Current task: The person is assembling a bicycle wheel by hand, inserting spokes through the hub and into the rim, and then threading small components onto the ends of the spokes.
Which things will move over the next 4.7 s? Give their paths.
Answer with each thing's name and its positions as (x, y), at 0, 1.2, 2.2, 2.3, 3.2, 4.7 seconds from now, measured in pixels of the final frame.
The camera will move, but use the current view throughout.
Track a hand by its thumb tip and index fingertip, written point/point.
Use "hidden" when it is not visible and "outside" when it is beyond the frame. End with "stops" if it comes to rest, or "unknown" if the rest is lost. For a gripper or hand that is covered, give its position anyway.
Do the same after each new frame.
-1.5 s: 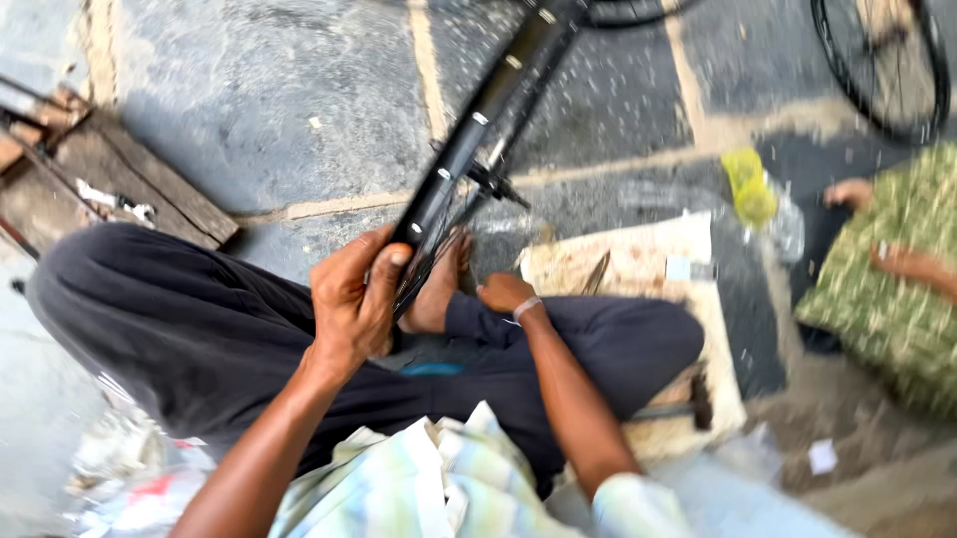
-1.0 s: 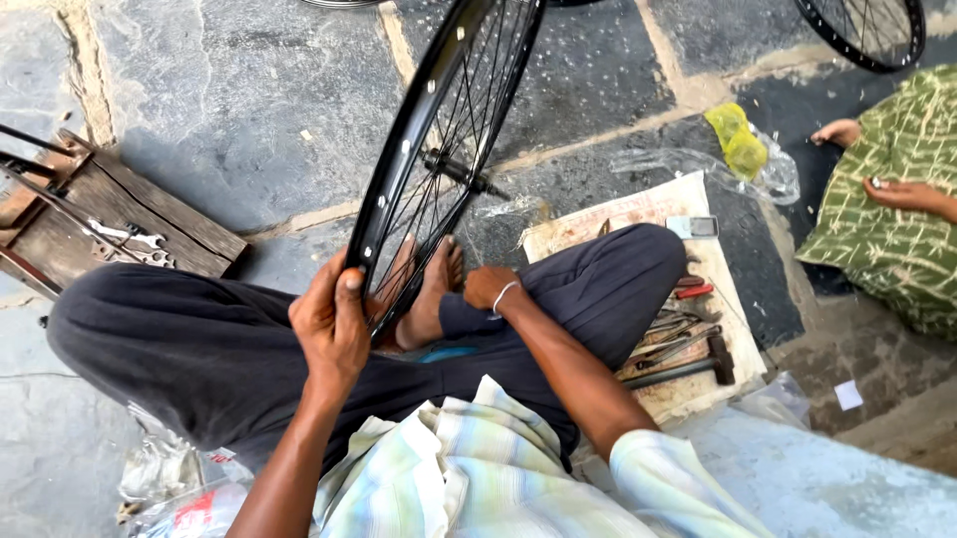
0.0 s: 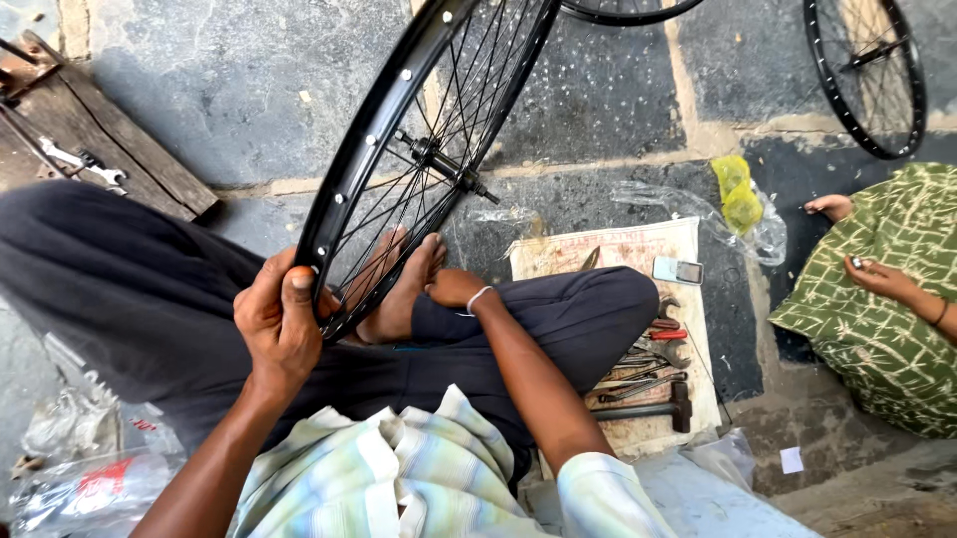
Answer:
black spoked bicycle wheel: (443, 164) (432, 158) (490, 153) (497, 144) (503, 133) (498, 159)
left hand: (304, 268)/(317, 244) (340, 317)/(316, 310) (408, 224)/(365, 148) (451, 162)/(414, 77) (470, 224)/(447, 178) (421, 101)/(433, 95)
right hand: (428, 287)/(433, 288) (448, 243)/(461, 253) (439, 265)/(452, 268) (442, 261)/(457, 265) (451, 256)/(455, 254) (534, 173)/(550, 182)

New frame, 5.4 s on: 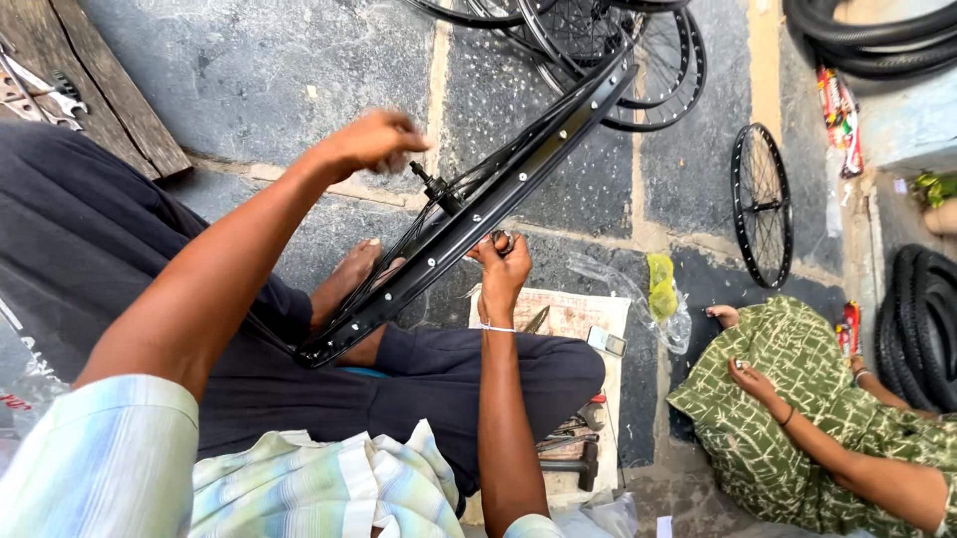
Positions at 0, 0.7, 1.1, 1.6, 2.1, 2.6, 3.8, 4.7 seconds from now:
black spoked bicycle wheel: (464, 212) (457, 206) (472, 189) (464, 213) (459, 195) (457, 204) (452, 211) (436, 207)
round metal spoke wrench: (501, 242) (498, 236) (500, 241) (499, 241) (498, 242) (496, 250) (496, 258) (355, 252)
left hand: (422, 152)/(418, 159) (423, 162)/(416, 172) (516, 185)/(485, 157) (344, 331)/(335, 286) (373, 283)/(364, 237) (353, 323)/(348, 285) (363, 307)/(353, 273) (253, 247)/(265, 212)
right hand: (485, 236)/(499, 246) (479, 227)/(491, 239) (493, 229)/(493, 237) (494, 238)/(502, 254) (491, 231)/(500, 249) (482, 237)/(492, 254) (483, 242)/(492, 248) (332, 270)/(363, 249)

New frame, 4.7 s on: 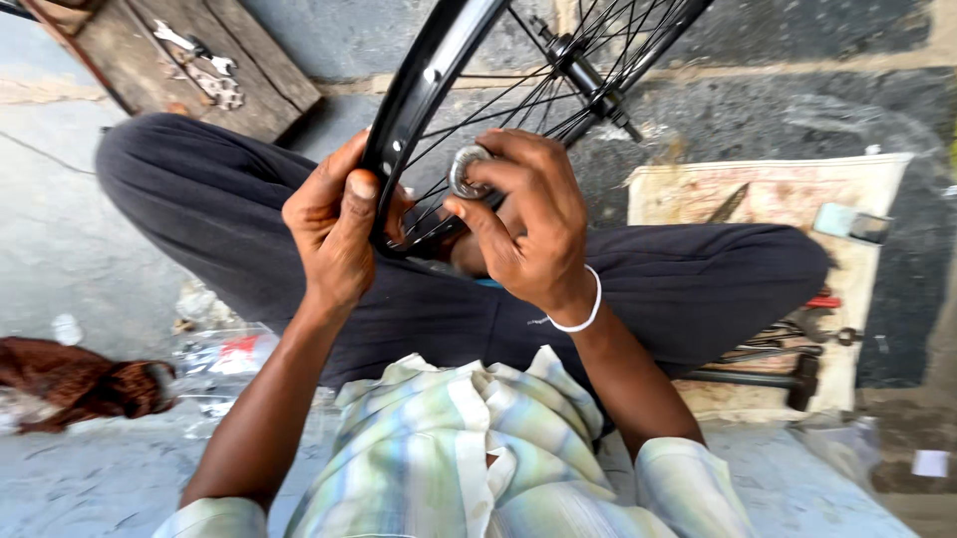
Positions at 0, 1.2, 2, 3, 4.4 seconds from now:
black spoked bicycle wheel: (580, 75) (615, 63) (596, 70) (588, 66) (568, 66)
round metal spoke wrench: (470, 172) (412, 141) (386, 133) (387, 133) hidden
left hand: (363, 186)/(372, 136) (355, 140)/(359, 126) (339, 133)/(347, 127) (334, 137)/(341, 141) (355, 137)/(359, 131)
right hand: (449, 198)/(477, 167) (396, 162)/(412, 128) (390, 136)/(390, 93) (388, 175)/(389, 123) outside

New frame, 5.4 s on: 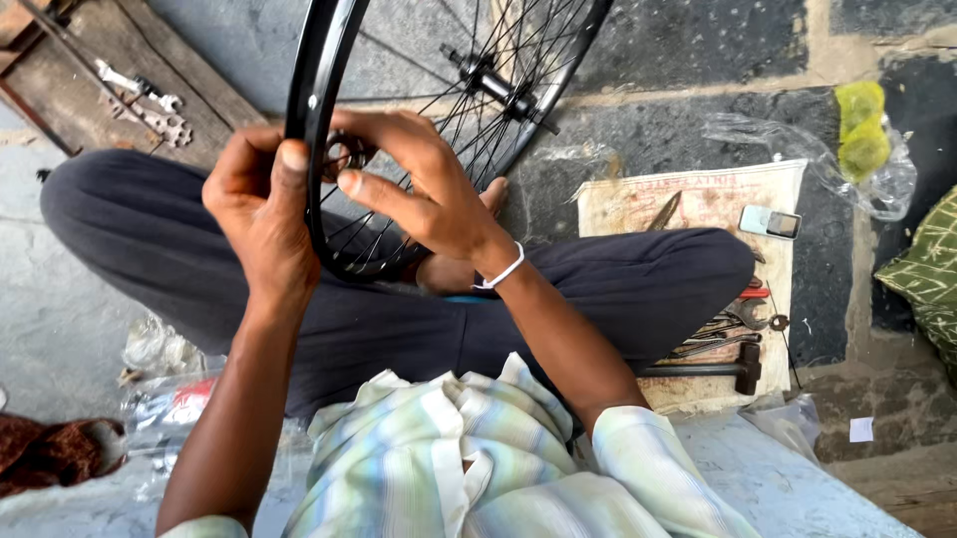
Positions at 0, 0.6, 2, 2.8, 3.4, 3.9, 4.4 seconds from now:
black spoked bicycle wheel: (498, 87) (517, 75) (497, 81) (496, 83) (496, 84) (492, 74) (497, 80)
left hand: (294, 145)/(299, 144) (303, 154)/(319, 154) (294, 152)/(307, 151) (297, 149)/(308, 147) (296, 153)/(319, 169) (298, 150)/(316, 166) (302, 153)/(322, 173)
right hand: (347, 190)/(333, 132) (727, 143)/(742, 132) (346, 180)/(347, 148) (349, 195)/(345, 150) (449, 183)/(500, 131) (476, 172)/(526, 130) (470, 176)/(536, 133)

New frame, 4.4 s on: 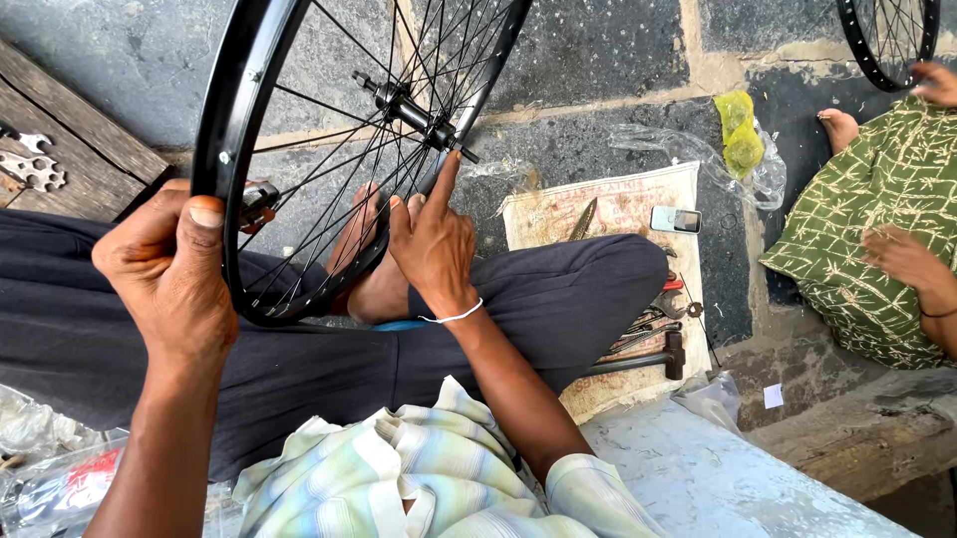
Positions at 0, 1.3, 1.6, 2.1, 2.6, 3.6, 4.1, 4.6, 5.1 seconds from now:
black spoked bicycle wheel: (414, 115) (400, 125) (399, 126) (404, 122) (390, 110) (395, 117) (390, 118) (379, 119) (398, 119)
round metal spoke wrench: (256, 202) (247, 218) (307, 174) (238, 262) (215, 241) (230, 243) (232, 245) (300, 215) (241, 234)
left hand: (210, 204)/(236, 220) (178, 201)/(199, 195) (184, 154)/(225, 205) (178, 268)/(194, 261) (145, 262)/(171, 249) (167, 257)/(185, 246) (175, 254)/(188, 241) (154, 202)/(200, 225) (186, 216)/(200, 217)
right hand: (400, 203)/(461, 157) (244, 250)/(239, 209) (293, 199)/(294, 174) (263, 277)/(237, 249) (227, 268)/(201, 210) (237, 262)/(220, 233) (234, 259)/(221, 211) (284, 240)/(304, 206) (263, 243)/(246, 212)

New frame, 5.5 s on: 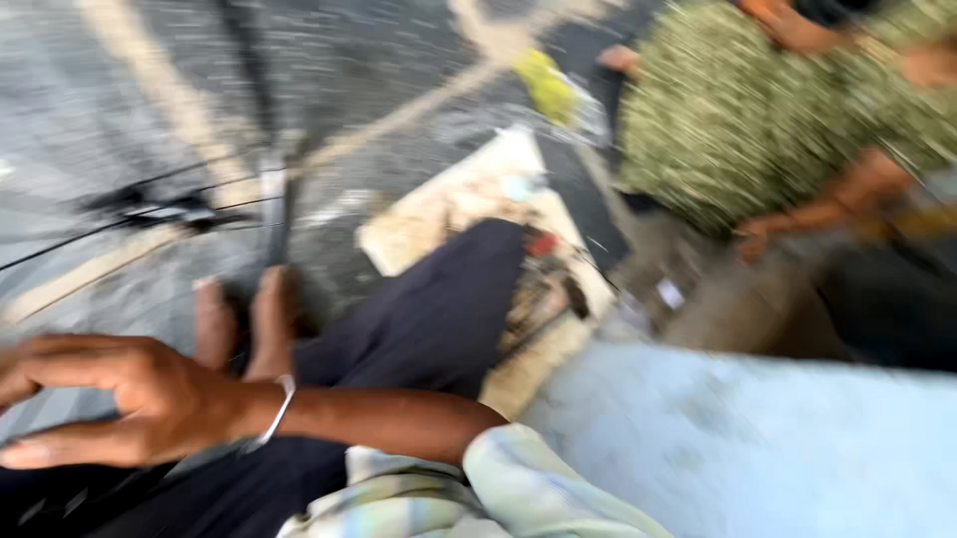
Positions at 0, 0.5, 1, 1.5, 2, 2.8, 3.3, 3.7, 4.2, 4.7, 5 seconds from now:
black spoked bicycle wheel: (172, 209) (146, 206) (160, 212) (181, 214) (187, 210) (169, 221) (161, 224) (162, 219) (151, 231) (180, 218) (192, 216)
round metal spoke wrench: (25, 374) (31, 387) (36, 400) (48, 396) (64, 389) (58, 392) (55, 400) (34, 401) (42, 350) (5, 401) (12, 403)
left hand: (94, 287)/(109, 286) (57, 356)/(71, 364) outside outside outside outside outside/(0, 411) outside outside/(24, 435) outside outside
right hand: (72, 434)/(22, 379) (272, 336)/(276, 254) (67, 401)/(35, 368) (72, 427)/outside (90, 398)/(35, 334) (86, 423)/(42, 382) (79, 419)/outside (66, 433)/(14, 386) (55, 388)/(47, 332) (23, 415)/outside (50, 423)/(17, 395)

